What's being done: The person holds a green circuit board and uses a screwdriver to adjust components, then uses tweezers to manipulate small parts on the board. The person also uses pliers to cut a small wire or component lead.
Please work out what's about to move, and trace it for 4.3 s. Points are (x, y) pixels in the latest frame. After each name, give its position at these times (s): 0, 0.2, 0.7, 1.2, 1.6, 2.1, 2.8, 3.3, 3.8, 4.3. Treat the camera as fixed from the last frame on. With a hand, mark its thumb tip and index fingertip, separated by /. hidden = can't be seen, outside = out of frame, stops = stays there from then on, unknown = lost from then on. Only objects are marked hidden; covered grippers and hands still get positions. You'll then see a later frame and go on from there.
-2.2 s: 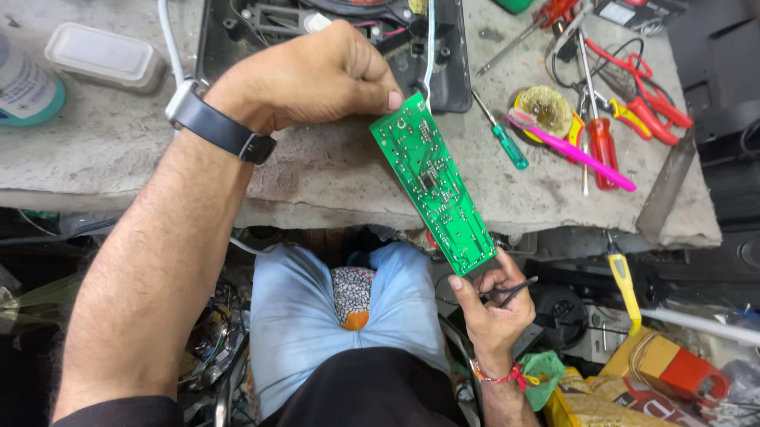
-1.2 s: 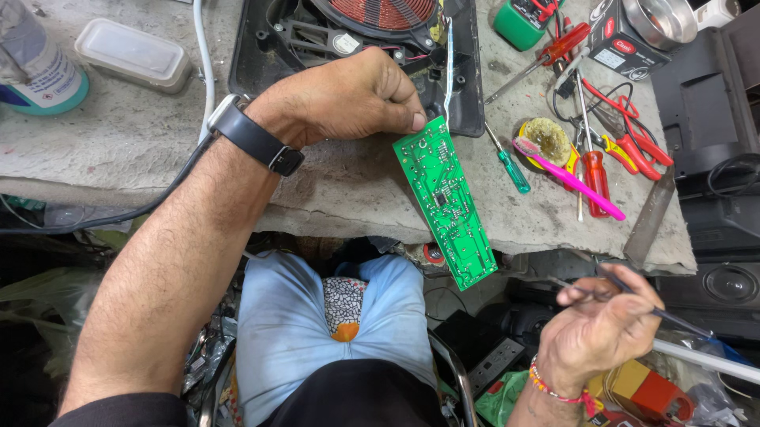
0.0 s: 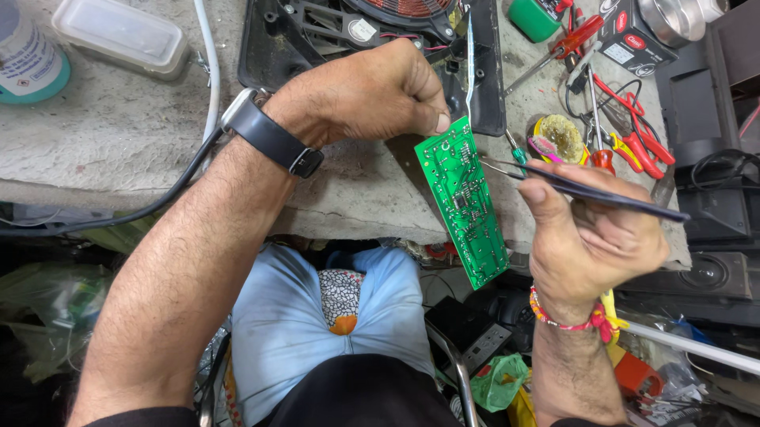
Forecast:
dark metal tweezers: (588, 192) (550, 172) (530, 163) (532, 153) (531, 152) (547, 153) (585, 233) (564, 257) (539, 251) (528, 238)
right hand: (529, 182)/(572, 168) (495, 164)/(527, 150) (485, 155)/(514, 143) (489, 149)/(515, 140) (487, 147)/(511, 139) (504, 147)/(532, 139) (537, 227)/(570, 220) (521, 243)/(554, 238) (497, 236)/(526, 236) (487, 223)/(512, 224)

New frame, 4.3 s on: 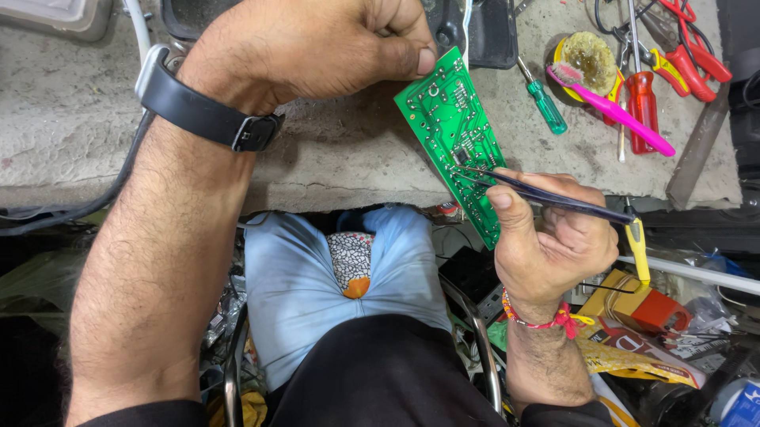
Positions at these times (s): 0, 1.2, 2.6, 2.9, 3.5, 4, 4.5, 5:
dark metal tweezers: (546, 197) (544, 198) (537, 209) (537, 206) (588, 219) (558, 209) (555, 207) (561, 200)
left hand: (434, 63)/(422, 82) (438, 64)/(417, 81) (437, 59)/(428, 75) (433, 62)/(426, 78) (431, 52)/(429, 59) (436, 58)/(429, 63) (435, 64)/(431, 67) (433, 66)/(429, 72)
right hand: (495, 183)/(526, 181) (499, 185)/(528, 183) (494, 195)/(525, 187) (492, 190)/(523, 183) (539, 206)/(572, 201) (515, 195)/(541, 192) (512, 193)/(539, 190) (513, 187)/(539, 184)

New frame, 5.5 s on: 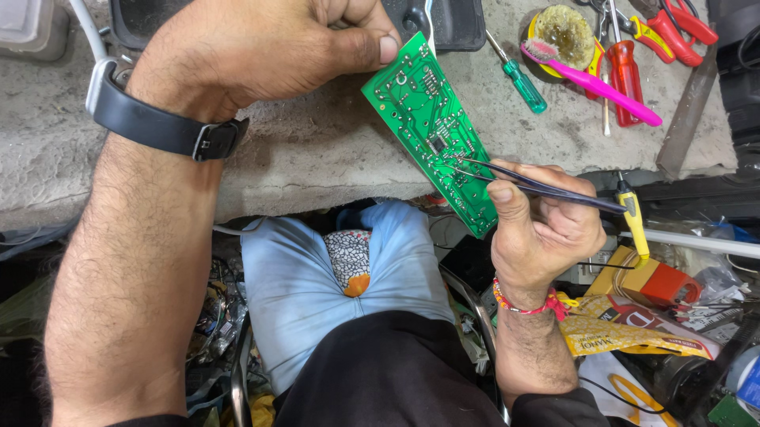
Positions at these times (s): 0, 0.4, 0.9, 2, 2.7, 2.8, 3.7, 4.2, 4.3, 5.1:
dark metal tweezers: (543, 189) (541, 185) (542, 184) (558, 191) (554, 186) (554, 184) (561, 190) (566, 179) (560, 174) (545, 159)
left hand: (397, 49)/(394, 55) (398, 52)/(394, 55) (398, 56)/(395, 71) (394, 51)/(398, 52) (396, 51)/(391, 49) (395, 52)/(391, 50) (392, 54)/(398, 62) (388, 55)/(387, 65) stops
right hand: (497, 180)/(525, 174) (495, 177)/(523, 171) (494, 175)/(522, 170) (517, 183)/(547, 178) (513, 177)/(540, 174) (513, 176)/(541, 171) (519, 181)/(547, 176) (519, 172)/(554, 160) (515, 168)/(548, 158) (498, 147)/(530, 142)

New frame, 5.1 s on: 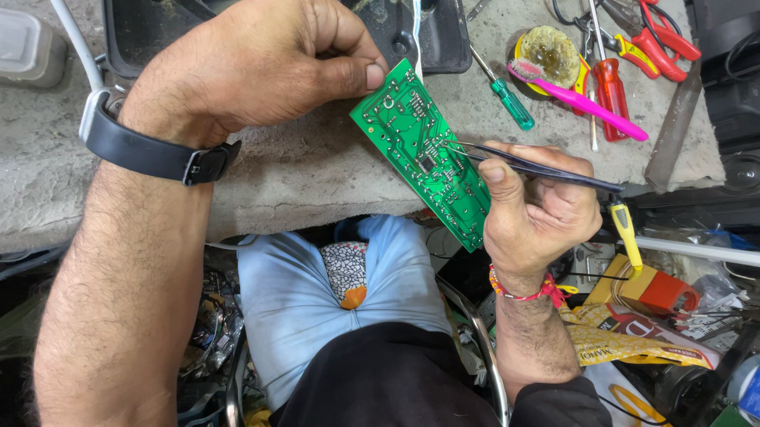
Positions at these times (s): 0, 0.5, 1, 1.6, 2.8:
green circuit board: (423, 154) (425, 158) (426, 159) (426, 160) (463, 182)
dark metal tweezers: (538, 170) (539, 151) (537, 139) (538, 130) (667, 261)
left hand: (380, 77)/(380, 83) (381, 80)/(383, 87) (379, 83)/(380, 85) (381, 88)/(382, 96) (449, 257)/(444, 229)
right hand: (491, 158)/(523, 153) (496, 146)/(522, 143) (497, 141)/(518, 132) (499, 136)/(519, 126) (643, 271)/(653, 251)

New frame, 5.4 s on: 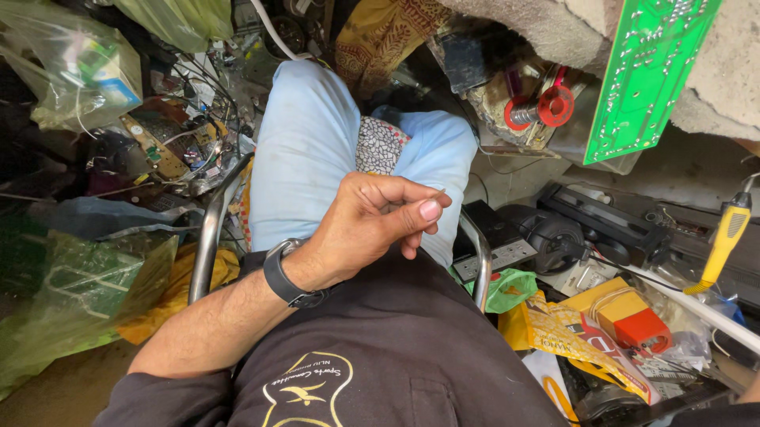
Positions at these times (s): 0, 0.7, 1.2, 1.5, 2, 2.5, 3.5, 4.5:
dark metal tweezers: (422, 202) (433, 208) (402, 211) (392, 206) (368, 188) (394, 203) (404, 206) (407, 221)
red-handled long-nose pliers: hidden hidden hidden hidden (434, 237) (427, 219) (427, 208) (436, 225)
left hand: (433, 205)/(448, 204) (447, 209)/(458, 211) (433, 217)/(437, 208) (418, 208)/(422, 200) (394, 189)/(399, 181) (403, 206)/(406, 199) (406, 211)/(402, 176) (412, 228)/(408, 182)

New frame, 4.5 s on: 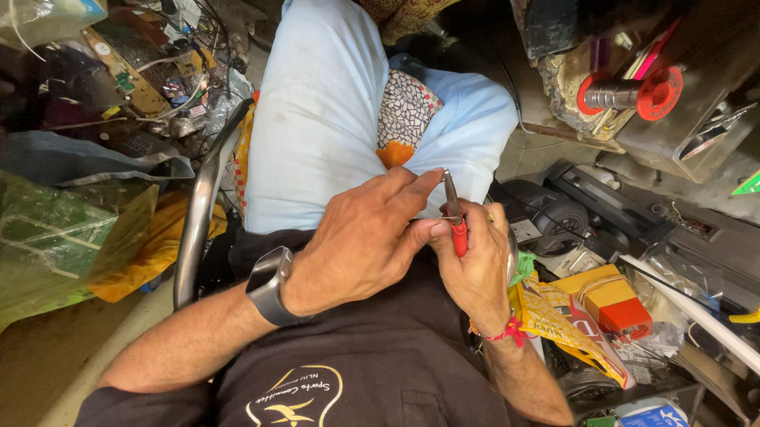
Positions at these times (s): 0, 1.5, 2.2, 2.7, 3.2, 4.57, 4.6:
dark metal tweezers: (433, 218) (405, 200) (401, 186) (402, 185) (405, 193) (416, 192) (416, 192)
red-handled long-nose pliers: (455, 216) (475, 208) (469, 202) (459, 209) (439, 210) (438, 202) (437, 202)
left hand: (440, 228)/(438, 170) (421, 209)/(427, 181) (398, 200)/(417, 203) (397, 198)/(417, 206) (400, 199)/(414, 212) (408, 204)/(413, 196) (408, 204)/(413, 194)
right hand: (430, 216)/(448, 198) (444, 206)/(443, 198) (438, 202)/(438, 200) (427, 212)/(430, 210) (416, 219)/(414, 185) (422, 215)/(427, 204) (423, 214)/(428, 203)

